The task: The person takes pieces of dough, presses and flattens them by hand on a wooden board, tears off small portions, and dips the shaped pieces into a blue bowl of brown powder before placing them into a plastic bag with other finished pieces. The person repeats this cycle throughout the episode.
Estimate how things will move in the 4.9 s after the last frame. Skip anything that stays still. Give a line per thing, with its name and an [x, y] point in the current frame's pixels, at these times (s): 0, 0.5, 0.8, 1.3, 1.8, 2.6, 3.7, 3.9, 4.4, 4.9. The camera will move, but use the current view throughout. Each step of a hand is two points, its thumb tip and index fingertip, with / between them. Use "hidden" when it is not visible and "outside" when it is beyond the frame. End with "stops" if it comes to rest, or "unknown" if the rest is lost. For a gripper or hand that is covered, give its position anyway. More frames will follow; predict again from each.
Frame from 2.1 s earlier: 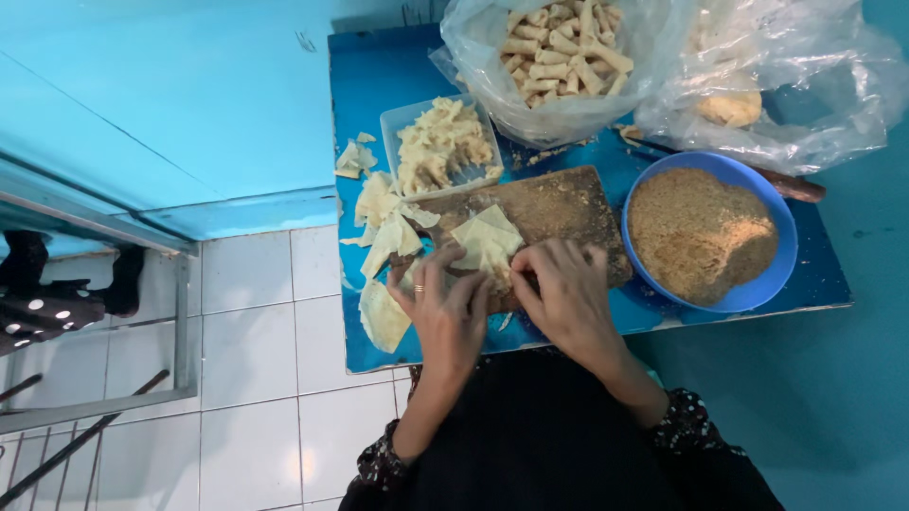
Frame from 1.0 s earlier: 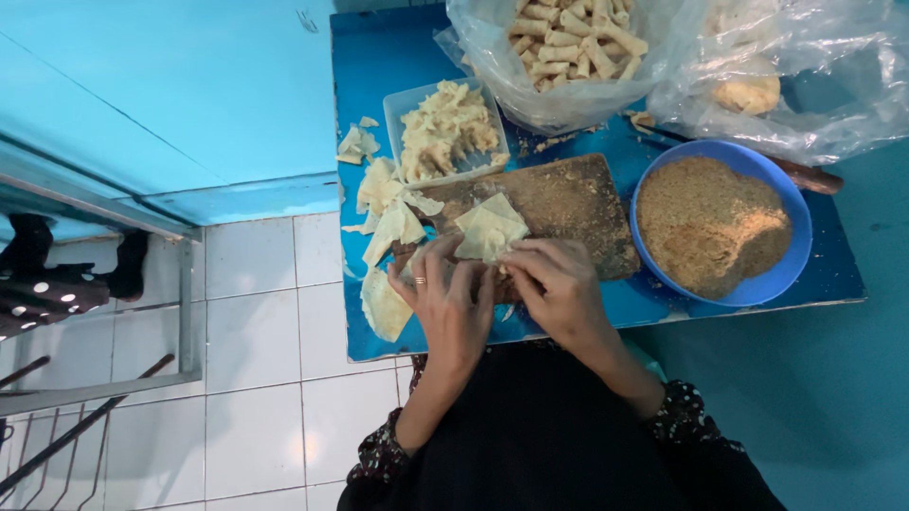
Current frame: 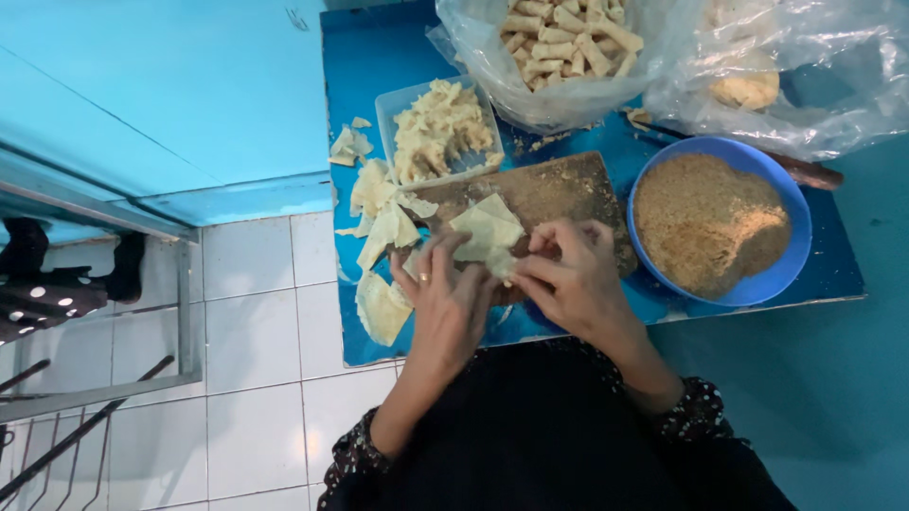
small pale dough wrapper: [500, 264] [507, 251] [510, 246] [520, 259] hidden hidden [586, 307] [688, 152] hidden hidden
left hand: [492, 282]/[483, 273] [500, 265]/[485, 247] [507, 270]/[503, 259] [510, 270]/[504, 260] [505, 260]/[499, 252] [498, 275]/[496, 261] [502, 295]/[496, 289] [482, 284]/[470, 275] [483, 266]/[473, 253] [490, 248]/[475, 222]
right hand: [516, 283]/[519, 273] [521, 266]/[524, 259] [523, 261]/[516, 253] [531, 261]/[524, 241] [518, 255]/[520, 246] [505, 257]/[508, 245] [596, 308]/[594, 296] [714, 168]/[723, 141] [777, 220]/[785, 194] [729, 228]/[734, 214]

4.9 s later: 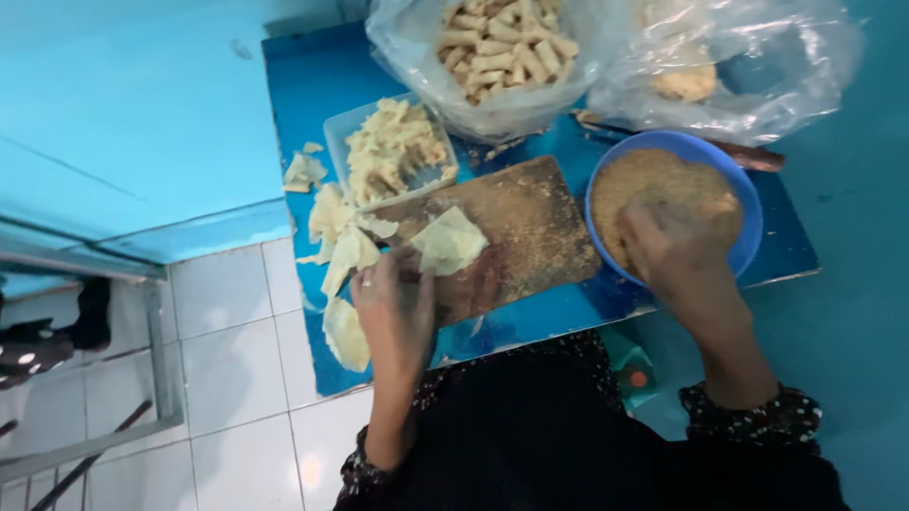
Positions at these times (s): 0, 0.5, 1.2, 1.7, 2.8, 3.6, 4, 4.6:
pale dough wrapper: [449, 241] [445, 236] [448, 230] [448, 233] [464, 283] [459, 277] [449, 276] [500, 143]
left hand: [428, 274]/[411, 253] [419, 275]/[406, 256] [424, 253]/[418, 234] [417, 269]/[418, 252] [445, 304]/[439, 297] [427, 288]/[434, 258] [381, 263]/[384, 250] [405, 259]/[390, 230]
right hand: [627, 236]/[629, 224] [444, 267]/[433, 251] [453, 247]/[456, 235] [451, 269]/[444, 247] [457, 297]/[458, 283] [452, 273]/[452, 261] [437, 267]/[438, 253] [511, 160]/[518, 141]

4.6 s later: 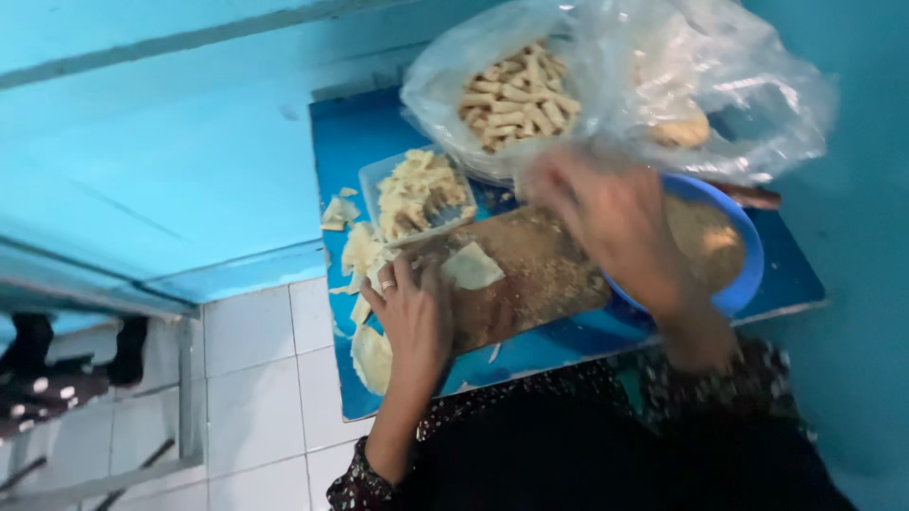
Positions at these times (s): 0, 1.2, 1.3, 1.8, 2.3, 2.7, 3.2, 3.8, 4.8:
pale dough wrapper: [472, 267] [472, 267] [472, 267] [466, 307] [478, 298] [481, 296] [481, 294] stops
left hand: [445, 281]/[432, 256] [466, 314]/[453, 298] [454, 319]/[445, 311] [437, 321]/[424, 304] [442, 305]/[435, 290] [458, 297]/[453, 282] [461, 302]/[455, 293] [472, 299]/[459, 291] [464, 286]/[451, 281]
right hand: [538, 192]/[544, 178] [601, 274]/[607, 252] [548, 292]/[553, 271] [478, 301]/[474, 282] [488, 297]/[495, 286] [486, 306]/[482, 287] [487, 301]/[483, 286] [486, 298]/[485, 287] [476, 281]/[471, 270]

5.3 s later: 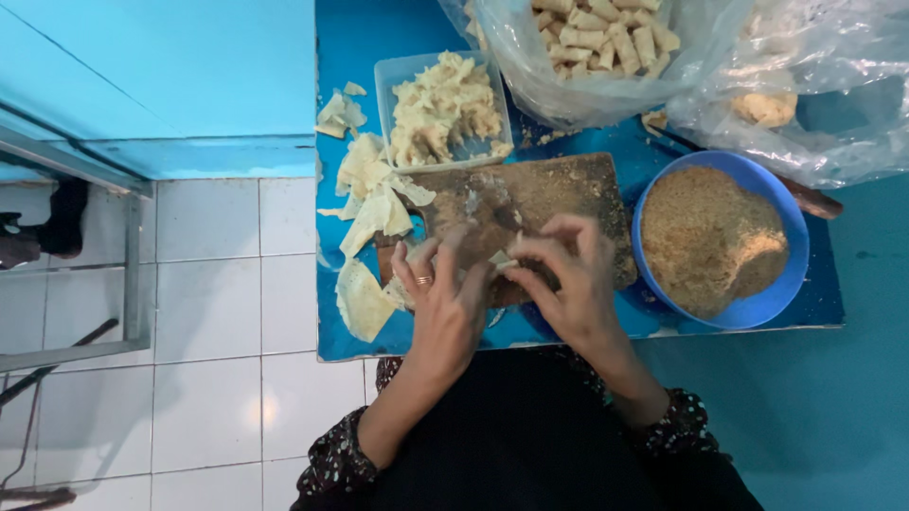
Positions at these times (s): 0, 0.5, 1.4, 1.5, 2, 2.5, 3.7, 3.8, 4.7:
pale dough wrapper: [501, 261] [495, 270] [506, 299] [518, 307] hidden hidden hidden hidden hidden
dough wrapper with small holes: [412, 295] [412, 295] [412, 295] [412, 295] [412, 295] [399, 323] [518, 286] stops
small dough scrap: hidden hidden hidden hidden hidden hidden [431, 302] [446, 306] [575, 360]
left hand: [483, 280]/[487, 262] [426, 287]/[423, 255] [424, 330]/[418, 304] [396, 335]/[392, 309] [298, 350]/[283, 335] [328, 383]/[314, 376] [421, 314]/[415, 309] [427, 311]/[421, 303] [579, 373]/[581, 354]
right hand: [507, 270]/[518, 249] [497, 253]/[506, 244] [529, 302]/[514, 289] [548, 312]/[532, 289] [481, 336]/[460, 301] [414, 362]/[407, 346] [561, 290]/[556, 271] [572, 280]/[570, 251] [595, 351]/[605, 313]

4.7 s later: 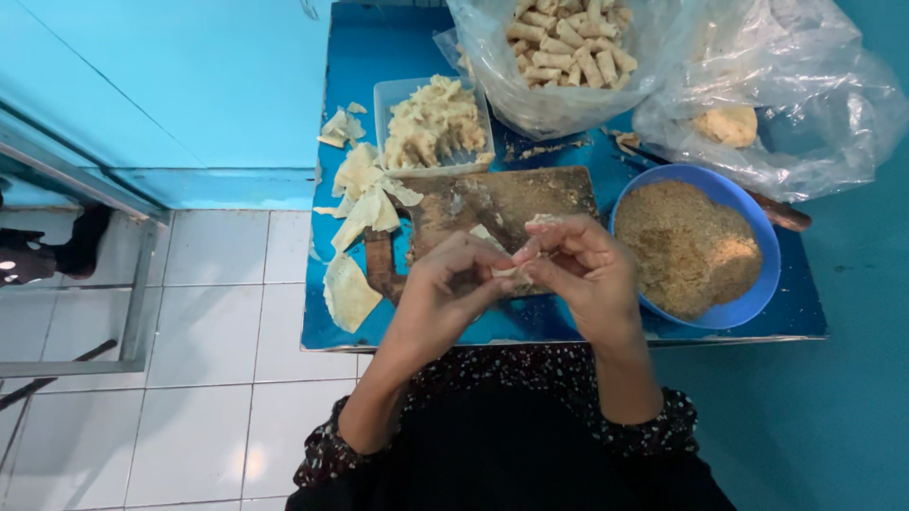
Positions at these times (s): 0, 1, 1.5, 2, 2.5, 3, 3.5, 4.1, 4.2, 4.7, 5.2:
dough wrapper with small holes: [500, 260] [468, 243] [450, 243] [443, 255] [440, 268] [419, 254] [437, 283] [422, 285] [415, 279] [433, 267] [439, 267]
left hand: [510, 286]/[512, 266] [449, 262]/[453, 248] [432, 281]/[438, 243] [426, 296]/[434, 260] [425, 309]/[433, 275] [417, 306]/[423, 270] [424, 320]/[436, 288] [387, 295]/[375, 282] [395, 293]/[381, 285] [411, 284]/[403, 280] [419, 275]/[418, 258]
right hand: [527, 266]/[536, 228] [486, 244]/[484, 219] [457, 155]/[440, 138] [411, 167]/[401, 167] [422, 190]/[412, 184] [445, 278]/[412, 244] [586, 302]/[584, 267] [451, 284]/[466, 258] [424, 288]/[430, 271] [460, 287]/[469, 270] [463, 272]/[468, 242]

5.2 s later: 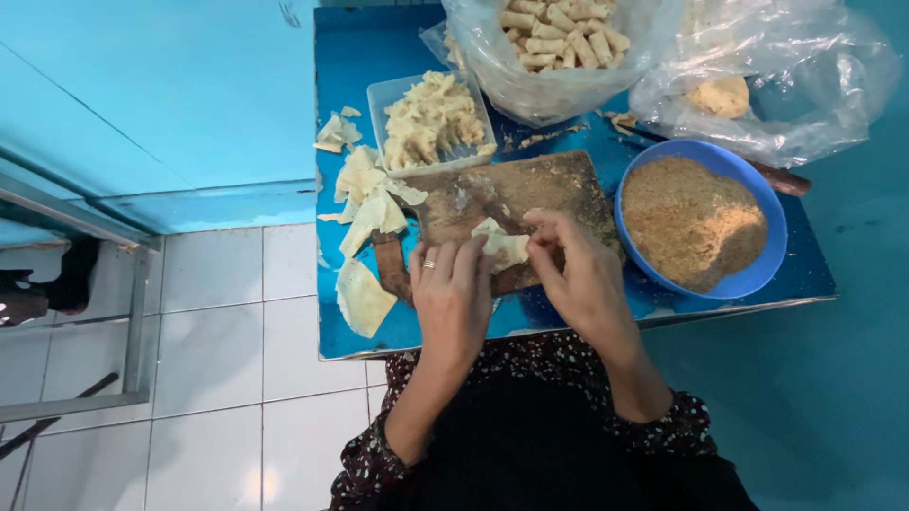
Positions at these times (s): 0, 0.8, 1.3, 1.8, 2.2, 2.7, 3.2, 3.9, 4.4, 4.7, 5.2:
dough wrapper with small holes: [501, 246] [488, 243] [497, 248] [506, 252] [500, 258] [504, 223] [495, 199] [480, 189] [479, 177] [498, 169] [516, 173]
left hand: [482, 256]/[481, 238] [485, 270]/[485, 253] [484, 290]/[489, 269] [505, 292]/[489, 272] [491, 277]/[474, 252] [494, 237]/[490, 220] [489, 217]/[487, 206] [338, 220]/[321, 194] [414, 218]/[411, 185] [473, 191]/[482, 163] [339, 251]/[309, 225]
right hand: [526, 249]/[530, 217] [512, 252]/[519, 225] [515, 269]/[508, 255] [518, 280]/[515, 267] [516, 276]/[514, 267] [512, 242]/[518, 230] [506, 213]/[511, 204] [475, 166]/[500, 156] [497, 179]/[504, 166] [513, 184]/[503, 158] [535, 163]/[529, 149]

